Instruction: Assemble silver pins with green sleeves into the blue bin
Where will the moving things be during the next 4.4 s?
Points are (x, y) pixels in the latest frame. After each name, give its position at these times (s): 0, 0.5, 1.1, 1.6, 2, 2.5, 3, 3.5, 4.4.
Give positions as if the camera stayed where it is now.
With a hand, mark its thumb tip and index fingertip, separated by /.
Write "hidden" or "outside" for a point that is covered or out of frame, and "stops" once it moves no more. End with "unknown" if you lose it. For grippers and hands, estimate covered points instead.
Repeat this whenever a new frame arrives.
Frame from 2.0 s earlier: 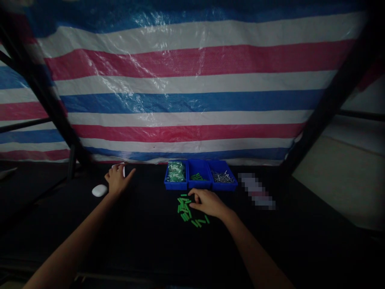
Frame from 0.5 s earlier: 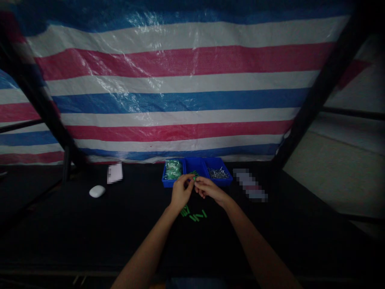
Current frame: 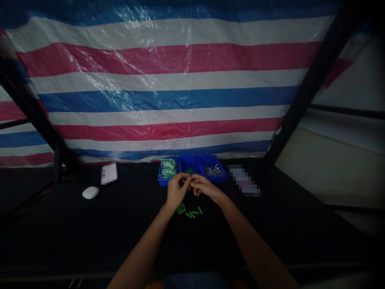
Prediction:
green sleeve: (195, 212) (195, 212) (195, 212) (195, 212) (195, 212) (195, 212) (195, 212) (195, 212) (191, 205)
left hand: (190, 178)/(191, 177) (193, 182)/(193, 180) (191, 180)/(192, 177) (189, 178)/(190, 174) (190, 178)/(192, 174) (184, 178)/(183, 170) (103, 186)/(97, 176) (111, 184)/(102, 175) (181, 177)/(181, 173)
right hand: (190, 182)/(188, 181) (193, 177)/(191, 174) (193, 175)/(192, 172) (192, 178)/(193, 177) (190, 182)/(192, 181) (190, 179)/(192, 178) (194, 175)/(194, 167) (188, 193)/(184, 189) (194, 210)/(193, 206)

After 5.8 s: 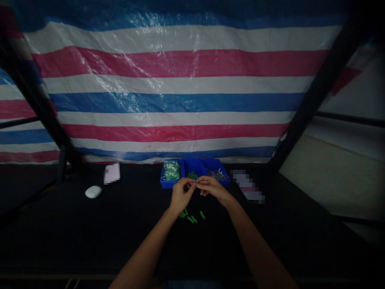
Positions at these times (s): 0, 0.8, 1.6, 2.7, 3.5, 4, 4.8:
green sleeve: (196, 182) (196, 182) (196, 181) (201, 173) hidden hidden hidden
left hand: (195, 184)/(196, 183) (197, 186)/(196, 185) (195, 184)/(195, 182) (121, 180)/(121, 174) (98, 179)/(105, 175) (100, 182)/(105, 176) (114, 176)/(116, 171)
right hand: (197, 186)/(196, 184) (198, 181)/(196, 180) (199, 179)/(197, 177) (201, 175)/(202, 174) (195, 209)/(191, 202) (199, 221)/(196, 212) (190, 217)/(190, 213)

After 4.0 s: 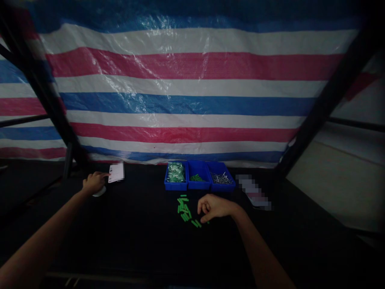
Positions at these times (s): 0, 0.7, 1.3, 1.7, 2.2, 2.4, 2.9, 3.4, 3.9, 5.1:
green sleeve: (198, 223) (195, 220) (196, 212) (199, 187) (201, 185) (201, 186) (199, 186) (197, 184) (198, 182) (202, 178)
left hand: (104, 180)/(109, 175) (118, 175)/(121, 170) (192, 178)/(192, 174) (198, 187)/(198, 184) (201, 189)/(202, 184) (201, 188)/(202, 185) (199, 187)/(198, 187) (197, 187)/(196, 183) (197, 186)/(198, 184) (103, 178)/(109, 175)
right hand: (203, 225)/(200, 216) (194, 220)/(194, 216) (197, 218)/(195, 210) (199, 190)/(203, 186) (200, 188)/(201, 183) (200, 187)/(200, 183) (198, 189)/(197, 188) (199, 187)/(198, 186) (200, 185)/(199, 181) (202, 179)/(203, 182)

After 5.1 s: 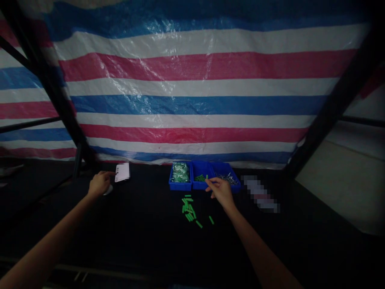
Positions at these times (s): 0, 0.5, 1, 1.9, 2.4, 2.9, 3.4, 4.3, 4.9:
green sleeve: (211, 220) (211, 220) (211, 220) (210, 213) (208, 197) (209, 185) (206, 184) stops
left hand: (110, 177)/(116, 174) (110, 175)/(116, 172) (112, 178)/(117, 176) (165, 166)/(166, 161) (203, 181)/(204, 178) (208, 188)/(208, 185) (208, 187)/(206, 183) (207, 184)/(205, 183) (205, 185)/(204, 181)
right hand: (206, 179)/(207, 182) (201, 195)/(199, 192) (207, 223)/(204, 216) (213, 218)/(208, 214) (208, 199)/(206, 197) (209, 185)/(207, 182) (208, 184)/(207, 183) (207, 185)/(205, 182) (207, 183)/(206, 179)

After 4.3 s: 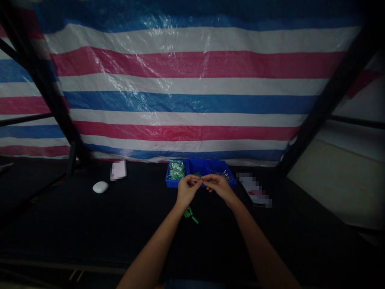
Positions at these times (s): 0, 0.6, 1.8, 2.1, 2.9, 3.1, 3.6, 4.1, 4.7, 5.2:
smartphone with lit screen: (118, 170) (118, 170) (118, 170) (118, 170) (121, 167) (121, 165) (122, 166) (126, 166) stops
green sleeve: (195, 219) (195, 219) (195, 219) (195, 219) (195, 219) (196, 221) (195, 215) (198, 213) (199, 185) (199, 175)
left hand: (203, 181)/(201, 180) (202, 182)/(201, 178) (129, 172)/(118, 164) (131, 174)/(122, 165) (131, 173)/(120, 162) (134, 168)/(122, 158) (133, 168)/(116, 164) (141, 167)/(128, 161) (185, 164)/(185, 162) (198, 178)/(198, 177)
right hand: (203, 182)/(201, 180) (203, 180)/(202, 176) (203, 180)/(202, 175) (203, 180)/(202, 175) (197, 204)/(198, 201) (197, 222)/(198, 213) (197, 221)/(198, 215) (200, 218)/(198, 215) (200, 182)/(199, 182) (200, 179)/(198, 176)

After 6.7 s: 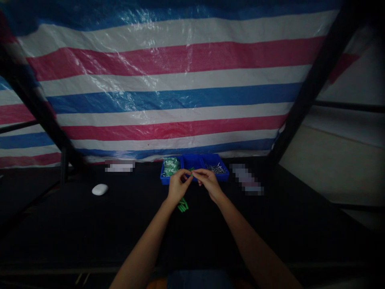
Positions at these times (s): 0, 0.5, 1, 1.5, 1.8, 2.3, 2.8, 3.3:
green sleeve: (180, 189) (180, 189) (180, 189) (180, 189) (181, 191) (187, 182) (191, 176) (190, 174)
left hand: (192, 177)/(192, 175) (191, 175)/(190, 172) (180, 173)/(181, 170) (181, 191)/(184, 189) (182, 194)/(184, 193) (189, 183)/(190, 183) (192, 178)/(192, 177) (190, 176)/(189, 173)
right hand: (194, 174)/(192, 173) (191, 179)/(193, 176) (193, 174)/(197, 172) (198, 170)/(199, 169) (197, 171)/(197, 170) (194, 175)/(192, 174) stops

